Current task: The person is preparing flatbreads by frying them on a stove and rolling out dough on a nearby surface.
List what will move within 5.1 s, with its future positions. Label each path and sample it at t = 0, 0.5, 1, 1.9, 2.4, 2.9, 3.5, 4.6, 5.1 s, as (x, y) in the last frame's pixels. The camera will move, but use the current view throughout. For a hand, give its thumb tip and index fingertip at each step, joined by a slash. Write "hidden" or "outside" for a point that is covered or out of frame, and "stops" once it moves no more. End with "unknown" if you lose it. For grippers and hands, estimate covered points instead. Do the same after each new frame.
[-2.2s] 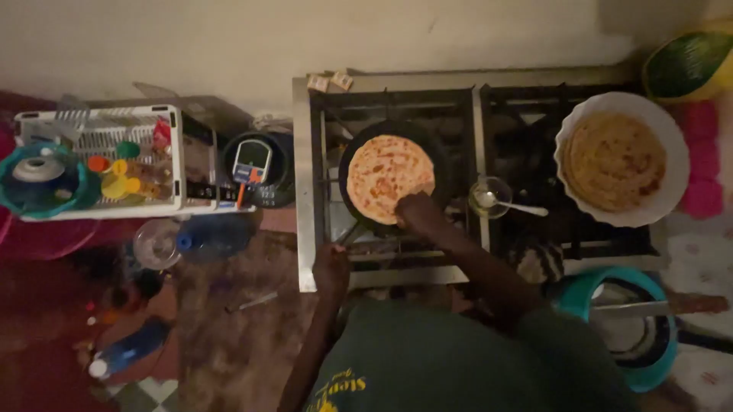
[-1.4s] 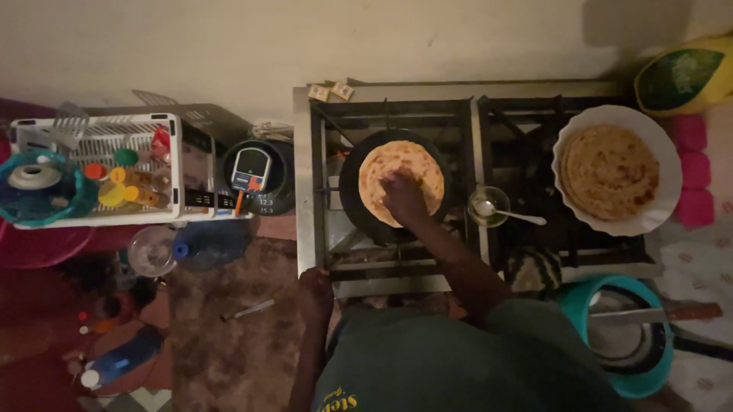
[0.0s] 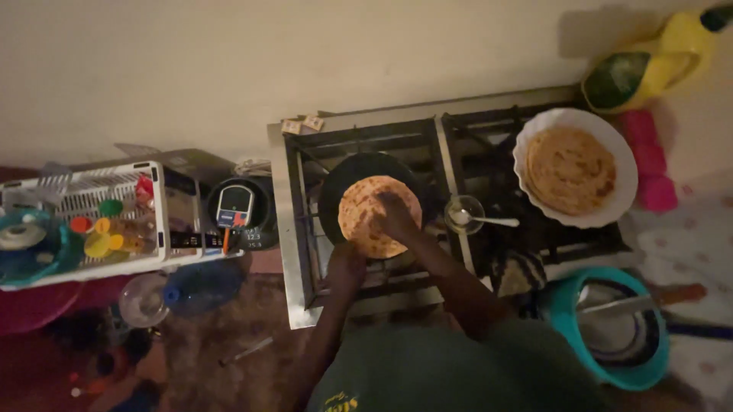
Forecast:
golden-brown flatbread: (379, 216) (374, 214) (373, 205) (367, 203) (368, 205) (364, 204) (364, 204) (389, 188) (368, 206)
metal spoon: (483, 220) (483, 220) (483, 220) (483, 220) (477, 225) (468, 224) (448, 208) hidden hidden
left hand: (365, 252)/(359, 248) (387, 208)/(384, 203) (388, 198)/(385, 183) (389, 210)/(382, 187) (375, 231)/(372, 223) (383, 265)/(368, 281) (356, 254)/(362, 273) (336, 263)/(338, 265) (318, 264)/(319, 262)
right hand: (376, 213)/(374, 195) (437, 285)/(441, 280) (433, 280)/(434, 273) (461, 242)/(465, 237) (478, 214)/(487, 220) (467, 226)/(480, 235) (462, 207)/(469, 212) (406, 188)/(419, 196) (382, 249)/(374, 235)

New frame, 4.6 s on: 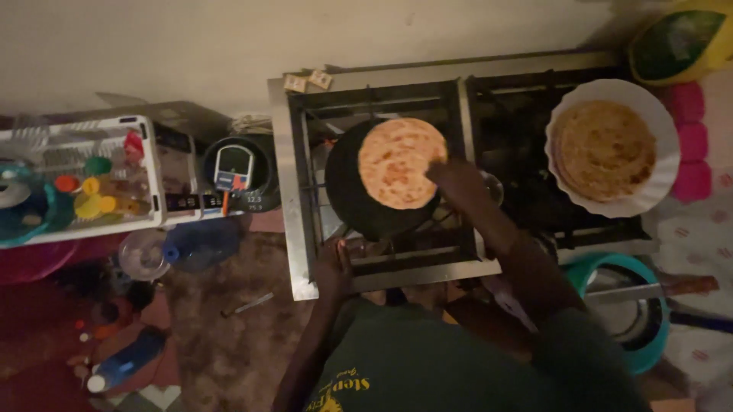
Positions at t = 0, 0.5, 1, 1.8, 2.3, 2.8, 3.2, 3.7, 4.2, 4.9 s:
golden-brown flatbread: (402, 162) (378, 180) (380, 185) (392, 183) (400, 183) (387, 176) (393, 184) (400, 196) (389, 190) (396, 166)
metal spoon: hidden hidden (432, 212) hidden hidden hidden (437, 142) hidden hidden hidden
left hand: (343, 243)/(345, 243) (324, 243)/(325, 240) (320, 251)/(319, 250) (332, 253)/(330, 251) (330, 253)/(327, 250) (334, 256)/(331, 251) (328, 261)/(326, 255) (333, 259)/(331, 254) (331, 263)/(328, 260) (318, 264)/(320, 261)
right hand: (421, 165)/(433, 173) (390, 227)/(383, 211) (443, 202)/(448, 213) (428, 181)/(436, 171) (427, 196)/(446, 191) (395, 222)/(379, 209) (445, 172)/(437, 134) (427, 206)/(433, 199) (392, 246)/(393, 214) (415, 210)/(414, 207)

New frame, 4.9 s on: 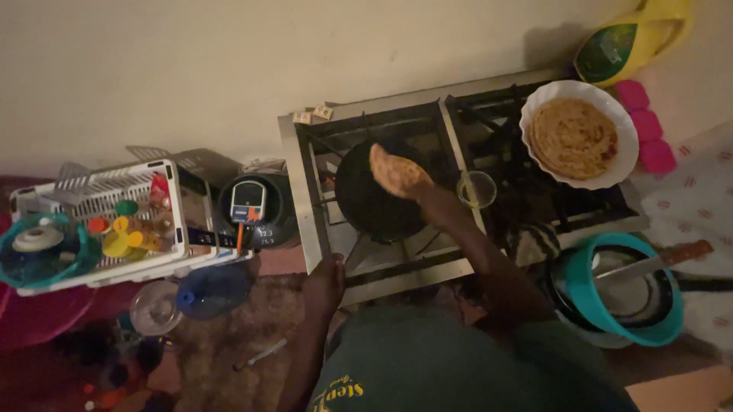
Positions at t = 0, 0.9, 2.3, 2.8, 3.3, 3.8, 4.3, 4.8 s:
golden-brown flatbread: (399, 173) (388, 179) (394, 183) (395, 178) (390, 179) (391, 180) (388, 186) (389, 199)
metal spoon: hidden hidden (441, 230) (483, 260) (480, 263) (477, 266) (483, 270) (475, 264)
left hand: (339, 262)/(341, 260) (365, 289)/(361, 291) (385, 266)/(384, 259) (418, 223)/(412, 222) (409, 212)/(397, 201) (418, 216)/(403, 216) (407, 188)/(403, 168) (409, 189)/(398, 185)
right hand: (421, 207)/(420, 208) (405, 208)/(399, 201) (440, 233)/(439, 228) (484, 281)/(487, 269) (488, 288)/(486, 274) (483, 288)/(481, 275) (474, 305)/(484, 302) (476, 286)/(477, 272)

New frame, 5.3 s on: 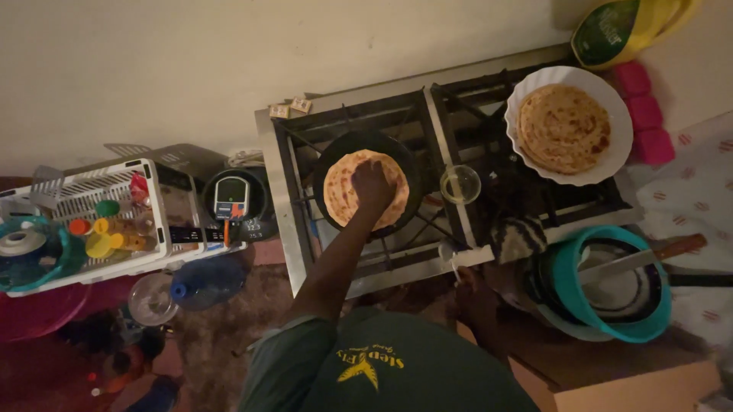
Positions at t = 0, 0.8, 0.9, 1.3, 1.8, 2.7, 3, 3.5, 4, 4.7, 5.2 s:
golden-brown flatbread: (365, 190) (361, 192) (357, 189) (357, 189) (360, 189) (364, 189) (364, 188) (369, 191) (373, 195) (361, 165) (364, 171)
pale half-cooked flatbread: hidden hidden hidden hidden (371, 167) hidden hidden (377, 152) hidden hidden hidden
metal spoon: (452, 262) (422, 233) (423, 203) (389, 223) (391, 160) (411, 183) (408, 170) (401, 144) hidden hidden hidden
left hand: (396, 181)/(379, 164) (362, 228)/(363, 220) (356, 254)/(358, 240) (326, 263)/(324, 256) (298, 279)/(303, 274) (306, 265)/(309, 265) (300, 269)/(302, 267) (288, 285)/(297, 282) (322, 256)/(321, 252) (315, 267)/(315, 264) (338, 245)/(336, 243)
right hand: (459, 281)/(458, 267) (426, 239)/(423, 221) (427, 216)/(422, 196) (391, 224)/(402, 232) (405, 174)/(397, 159) (413, 208)/(418, 196) (374, 229)/(362, 214) (393, 159)/(399, 150) (407, 196)/(411, 189) (384, 184)/(375, 176) (396, 207)/(382, 191)

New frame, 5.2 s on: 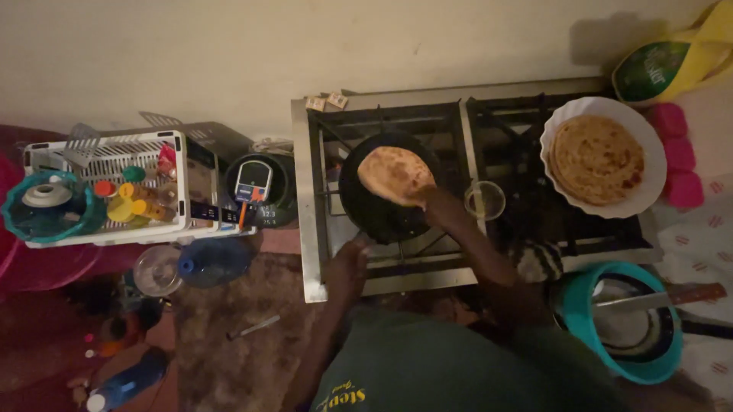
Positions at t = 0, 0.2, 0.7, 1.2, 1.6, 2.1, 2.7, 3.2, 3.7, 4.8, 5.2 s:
golden-brown flatbread: (396, 175) (406, 202) (403, 185) (362, 160) (284, 187) (333, 154) (398, 189) (387, 189) stops
pale half-cooked flatbread: hidden hidden (421, 208) (408, 189) (398, 164) (400, 192) hidden hidden hidden hidden hidden
metal spoon: hidden hidden hidden (405, 217) (426, 167) (419, 235) (466, 253) (494, 229) (489, 205) (488, 217) (497, 202)
left hand: (368, 244)/(364, 242) (406, 232)/(403, 223) (410, 202)/(406, 203) (353, 155)/(353, 159) (285, 187)/(282, 186) (357, 193)/(358, 167) (410, 227)/(399, 212) (411, 200)/(399, 178) (367, 226)/(361, 222) (341, 246)/(339, 240) (330, 247)/(331, 246)
right hand: (425, 215)/(413, 197) (413, 207)/(428, 204) (437, 224)/(440, 232) (407, 241)/(403, 218) (426, 176)/(423, 169) (421, 259)/(426, 240) (459, 270)/(467, 267) (490, 241)/(501, 241) (492, 213)/(498, 223) (499, 229)/(491, 225) (516, 213)/(504, 211)

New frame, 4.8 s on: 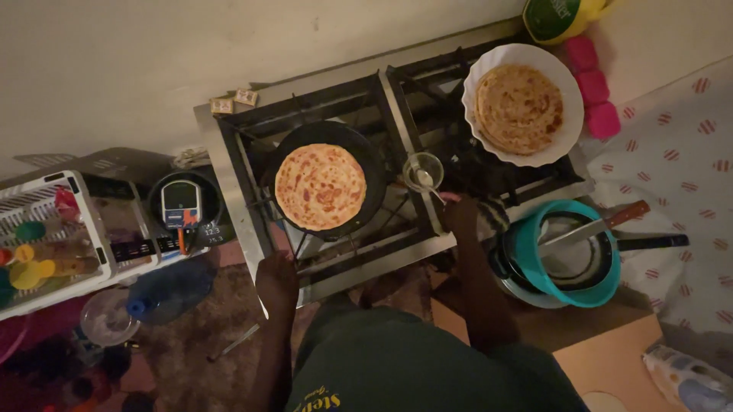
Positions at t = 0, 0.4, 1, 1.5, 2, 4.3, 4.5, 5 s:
golden-brown flatbread: (321, 187) (321, 187) (321, 187) (318, 170) (347, 185) (341, 177) stops
metal spoon: (434, 190) (437, 177) (389, 185) (386, 206) (382, 227) (441, 185) stops
yellow cooking oil jug: (564, 17) (564, 17) (564, 17) (564, 17) (564, 17) outside outside outside
left hand: (291, 259)/(288, 253) (277, 265)/(279, 262) (291, 264)/(286, 272) (335, 159)/(338, 151) (348, 183)/(352, 171) unknown
right hand: (447, 198)/(440, 196) (458, 183)/(447, 182) (405, 199)/(395, 191) (365, 186)/(359, 176) (388, 240)/(384, 228) outside outside (604, 186)/(614, 166)

